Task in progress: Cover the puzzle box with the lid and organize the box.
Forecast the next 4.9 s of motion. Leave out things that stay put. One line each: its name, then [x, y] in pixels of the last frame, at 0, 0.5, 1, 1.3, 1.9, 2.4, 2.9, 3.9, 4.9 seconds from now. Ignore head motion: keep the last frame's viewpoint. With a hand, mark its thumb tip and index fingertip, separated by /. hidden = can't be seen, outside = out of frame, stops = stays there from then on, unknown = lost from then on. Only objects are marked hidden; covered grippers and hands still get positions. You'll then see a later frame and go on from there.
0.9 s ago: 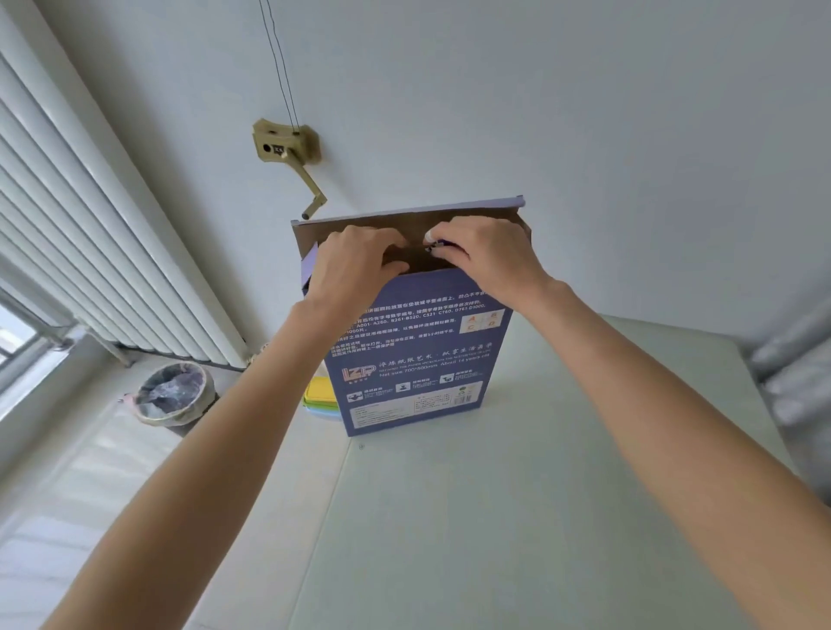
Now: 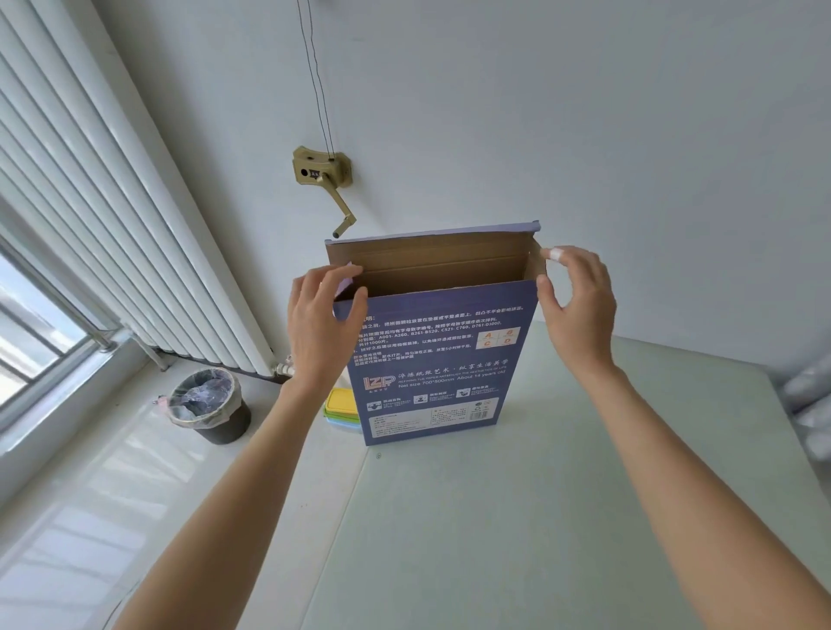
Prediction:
purple jigsaw puzzle box: [435, 344] [436, 349] [439, 360] [439, 360] [440, 359] [443, 356] [441, 354] [586, 419] [611, 515]
left hand: [360, 287]/[356, 271] [341, 250]/[331, 239] [350, 288]/[347, 273] [348, 290]/[348, 281] [363, 311]/[365, 285] [394, 303]/[377, 285] [395, 301]/[389, 284] [556, 416]/[566, 358] [558, 593]/[528, 527]
right hand: [548, 275]/[548, 256] [527, 233]/[530, 224] [533, 267]/[534, 260] [537, 271]/[532, 265] [536, 266]/[535, 265] [534, 267]/[538, 263] [531, 271]/[536, 256] [663, 429]/[694, 373] outside/[678, 602]

